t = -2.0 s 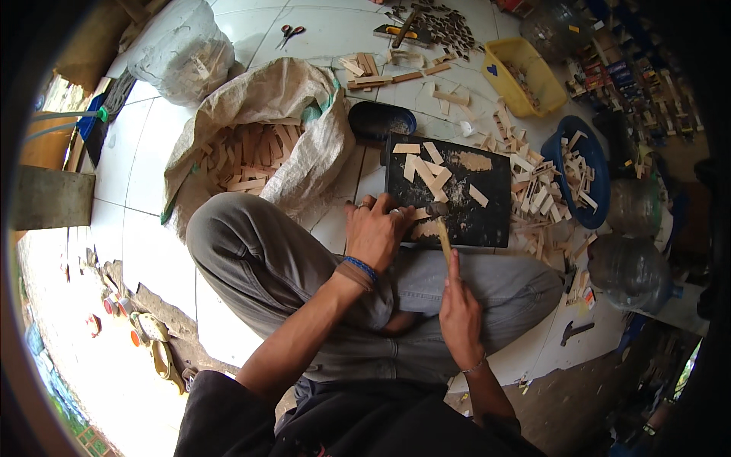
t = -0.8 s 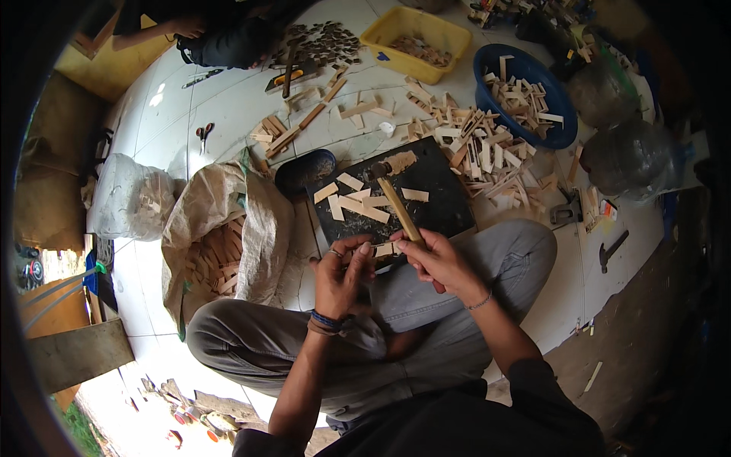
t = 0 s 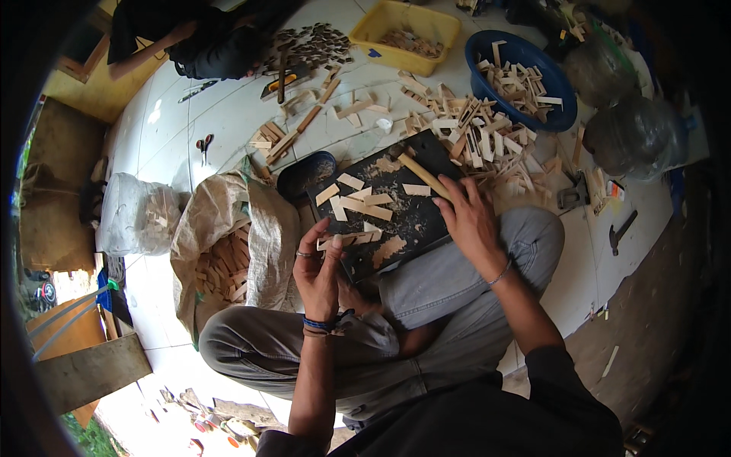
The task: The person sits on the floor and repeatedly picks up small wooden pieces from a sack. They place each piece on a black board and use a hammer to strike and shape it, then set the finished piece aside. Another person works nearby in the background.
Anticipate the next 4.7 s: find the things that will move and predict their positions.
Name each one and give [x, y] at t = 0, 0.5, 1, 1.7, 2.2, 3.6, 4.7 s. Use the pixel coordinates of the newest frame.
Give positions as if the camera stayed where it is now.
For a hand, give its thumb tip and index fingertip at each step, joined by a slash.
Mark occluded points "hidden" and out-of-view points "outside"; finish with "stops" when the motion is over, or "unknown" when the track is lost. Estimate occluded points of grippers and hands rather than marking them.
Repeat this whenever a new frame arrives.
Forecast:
wooden strip with attached end piece: [348, 238] [355, 249] [355, 247] [333, 241] [332, 231] [361, 250] [363, 250]
short wooden slat: [417, 190] [417, 190] [417, 190] [406, 212] [385, 252] [395, 261] [392, 251]
left hand: [335, 240]/[327, 222] [361, 249]/[356, 237] [354, 244]/[341, 227] [333, 242]/[326, 224] [340, 243]/[329, 220] [381, 268]/[381, 252] [352, 243]/[352, 231]
right hand: [439, 201]/[441, 180] [412, 209]/[412, 200] [420, 213]/[422, 202] [408, 214]/[403, 203] [386, 260]/[384, 248] [401, 267]/[404, 241] [386, 269]/[400, 230]

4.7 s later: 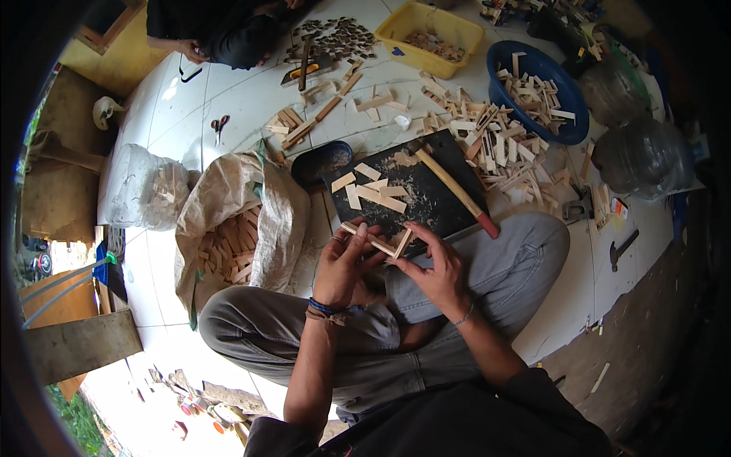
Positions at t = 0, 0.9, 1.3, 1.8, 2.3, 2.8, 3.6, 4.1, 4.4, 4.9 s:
wooden strip with attached end piece: [373, 240] [401, 244] [406, 247] [403, 249] [404, 244] [408, 244] [408, 244] [398, 245] stops
short wooden slat: [403, 242] [422, 240] [420, 243] [410, 248] [411, 239] [417, 240] [416, 238] [407, 237] stops
left hand: [364, 232]/[364, 221] [412, 258]/[404, 232] [412, 260]/[407, 239] [409, 263]/[405, 237] [403, 261]/[398, 237] [403, 263]/[401, 238] [402, 263]/[401, 235] [366, 224]/[364, 195] [411, 197]/[417, 187] [401, 211]/[422, 199]
right hand: [395, 261]/[412, 223] [426, 243]/[423, 230] [422, 244]/[420, 230] [416, 247]/[413, 232] [411, 241]/[412, 224] [415, 238]/[407, 241] [412, 239]/[408, 239] [399, 243]/[401, 240] stops

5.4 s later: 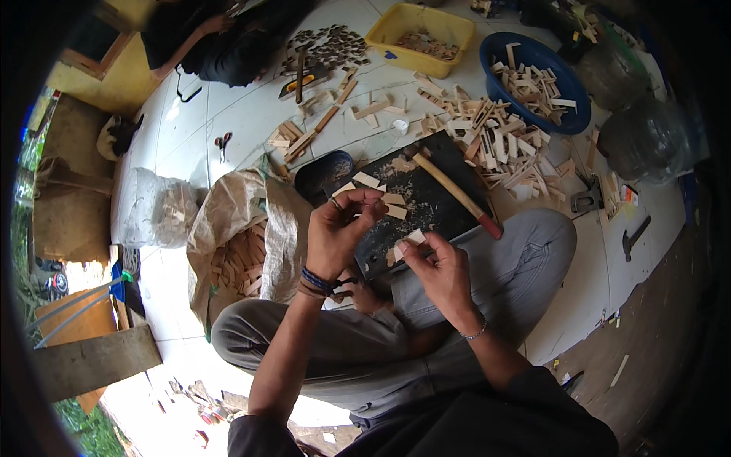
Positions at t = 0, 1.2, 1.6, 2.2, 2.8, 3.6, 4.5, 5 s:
wooden-handled hammer: [451, 187] [451, 187] [451, 187] [451, 187] [472, 176] [449, 266] [457, 265] [453, 198]
left hand: [374, 211]/[376, 195] [393, 255]/[398, 246] [390, 258]/[397, 249] [391, 260]/[393, 245] [394, 254]/[380, 242] [393, 253]/[375, 247] [396, 250]/[379, 241] [395, 251]/[380, 240]
right hand: [402, 247]/[407, 244] [414, 239]/[415, 240] [412, 239]/[412, 240] [422, 232]/[423, 230] [483, 224]/[486, 197] [476, 304]/[469, 266] [486, 304]/[477, 268] [447, 239]/[453, 227]

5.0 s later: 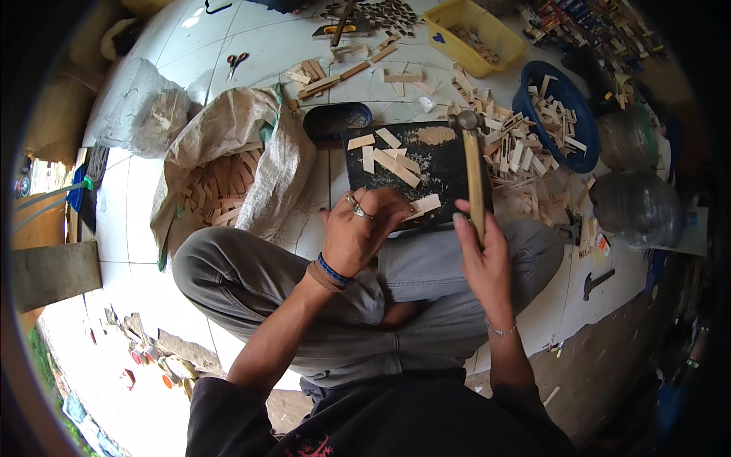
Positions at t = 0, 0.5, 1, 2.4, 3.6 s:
wooden-handled hammer: [474, 183] [449, 170] [453, 169] [471, 227] [471, 237]
wooden strip with attached end piece: [420, 208] [405, 214] [411, 215] [430, 208] [426, 209]
left hand: [403, 215]/[395, 198] [409, 227]/[399, 182] [423, 231]/[415, 204] [419, 227]/[422, 210] [419, 224]/[419, 208]
right hand: [458, 218]/[461, 210] [431, 196]/[434, 211] [441, 195]/[441, 212] [482, 270]/[486, 228] [484, 280]/[487, 242]

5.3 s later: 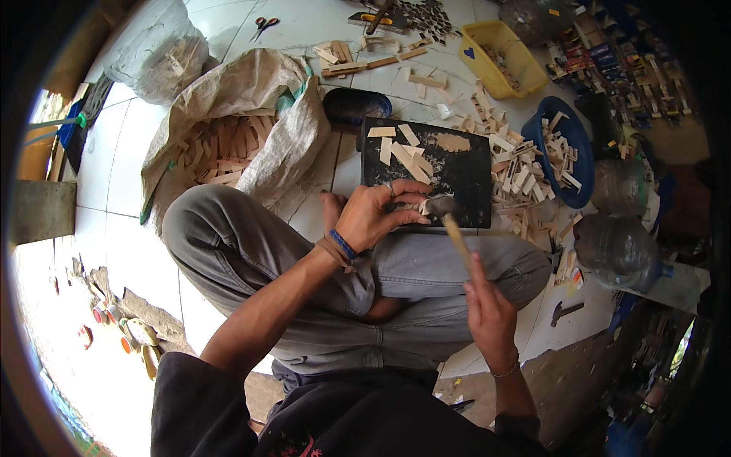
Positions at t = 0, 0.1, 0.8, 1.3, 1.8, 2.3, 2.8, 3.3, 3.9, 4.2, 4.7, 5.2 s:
wooden-handled hammer: [460, 246] [461, 246] [463, 246] [520, 260] [470, 246] [499, 218] [477, 184] stops
wooden strip with attached end piece: [425, 207] [426, 207] [425, 207] [433, 204] [429, 207] [421, 202] [408, 209] [495, 164] hidden hidden hidden hidden
short wooden slat: hidden hidden hidden [439, 202] [435, 194] [431, 186] [401, 173] [508, 195] hidden hidden hidden hidden
long wooden slat: [411, 163] [411, 163] [411, 163] [411, 163] [411, 163] [411, 163] [411, 163] [411, 163] [411, 170] [405, 178] [403, 168] [403, 167]
left hand: [421, 218]/[426, 190] [421, 218]/[426, 191] [421, 217]/[424, 190] [420, 218]/[422, 190] [422, 215]/[424, 189] [414, 203]/[415, 177] [397, 184]/[397, 167] [390, 175]/[385, 157] [395, 176]/[414, 159] [382, 183]/[399, 167] [388, 185]/[389, 157] [389, 182]/[389, 163]
right hand: [481, 287]/[498, 255] [468, 289]/[477, 256] [469, 284]/[483, 250] [485, 284]/[509, 253] [469, 291]/[485, 256] [489, 249]/[508, 220] [456, 231]/[469, 203] [500, 190]/[503, 186] [438, 196]/[446, 189] [441, 201]/[445, 196] [435, 199]/[446, 197] [434, 198]/[439, 190]

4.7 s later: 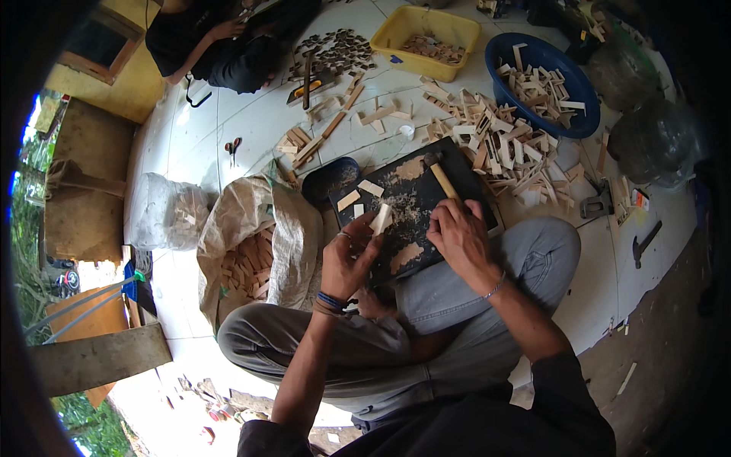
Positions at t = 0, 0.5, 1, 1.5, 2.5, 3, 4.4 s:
long wooden slat: [380, 221] [381, 218] [342, 216] [357, 231] [342, 236] [341, 237] [375, 248]
short wooden slat: [392, 210] [392, 210] [377, 227] [387, 220] [376, 224] [377, 229] [429, 249]
left hand: [378, 241]/[368, 215] [378, 238]/[372, 220] [340, 219]/[336, 201] [389, 238]/[381, 218] [366, 220]/[364, 209] [367, 222]/[366, 215] [369, 225]/[363, 207]
right hand: [431, 226]/[437, 220] [430, 226]/[428, 217] [402, 228]/[385, 211] [397, 221]/[396, 208] [388, 237]/[386, 218] [387, 241]/[385, 223] [445, 247]/[433, 236]

